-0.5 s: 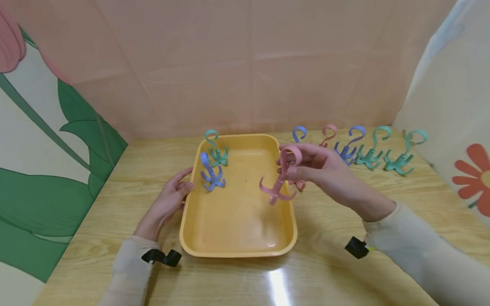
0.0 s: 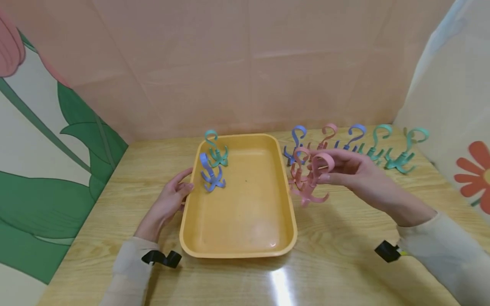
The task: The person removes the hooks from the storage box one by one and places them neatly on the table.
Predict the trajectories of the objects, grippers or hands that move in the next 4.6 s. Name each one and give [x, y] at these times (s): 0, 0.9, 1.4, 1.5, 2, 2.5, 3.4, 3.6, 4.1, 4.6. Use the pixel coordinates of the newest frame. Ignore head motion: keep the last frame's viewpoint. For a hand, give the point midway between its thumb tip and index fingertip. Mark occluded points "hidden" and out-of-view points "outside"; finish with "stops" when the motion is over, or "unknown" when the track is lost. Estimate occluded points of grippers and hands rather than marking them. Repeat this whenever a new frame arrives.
pink plastic hook: [312, 183] [339, 176] [334, 173] [333, 172] [329, 171] stops
right hand: [326, 167] [352, 163] [347, 159] [346, 159] [341, 159] [341, 159] [340, 158] [341, 158] [350, 149] [351, 139]

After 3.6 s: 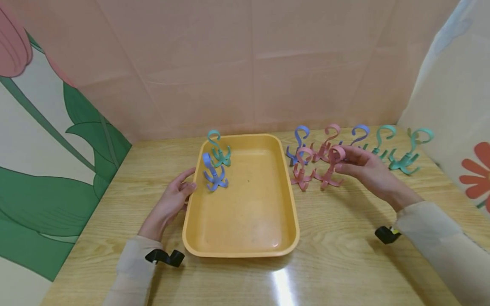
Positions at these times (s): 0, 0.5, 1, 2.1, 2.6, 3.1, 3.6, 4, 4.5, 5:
right hand: [344, 158] [353, 150] [354, 139] [281, 145] [252, 146] [232, 153] [220, 158] [215, 160] [215, 161] [213, 166]

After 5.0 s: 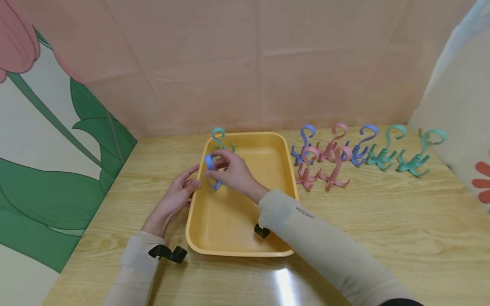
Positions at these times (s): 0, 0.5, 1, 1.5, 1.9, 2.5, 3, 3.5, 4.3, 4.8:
blue plastic hook: [215, 173] [220, 174] [219, 175] [219, 177] [221, 176] [223, 175] [222, 172] [236, 173] [300, 177] [339, 180]
right hand: [217, 164] [219, 163] [218, 164] [218, 166] [220, 162] [221, 159] [220, 156] [236, 156] [308, 156] [353, 161]

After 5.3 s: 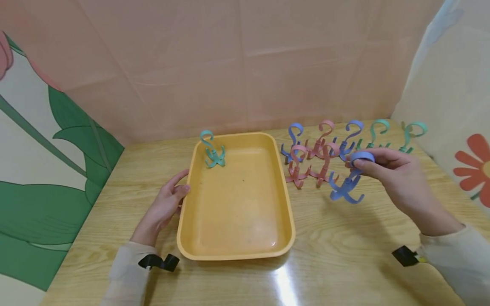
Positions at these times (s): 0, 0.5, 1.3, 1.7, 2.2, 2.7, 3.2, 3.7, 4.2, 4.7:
blue plastic hook: [351, 179] [366, 174] [363, 168] [359, 169] [357, 168] [357, 168] [357, 169] [356, 174] stops
right hand: [366, 160] [383, 154] [376, 151] [372, 154] [371, 155] [371, 155] [375, 150] [372, 141] [354, 138] [310, 141]

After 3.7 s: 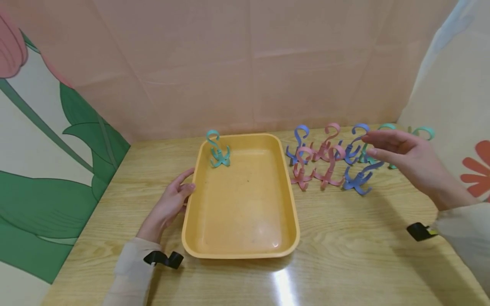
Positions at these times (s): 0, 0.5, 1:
right hand: [379, 144] [361, 140] [317, 143]

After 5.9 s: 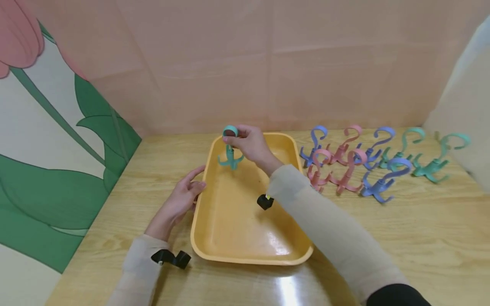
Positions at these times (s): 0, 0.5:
green plastic hook: [230, 149] [242, 152]
right hand: [232, 138] [244, 138]

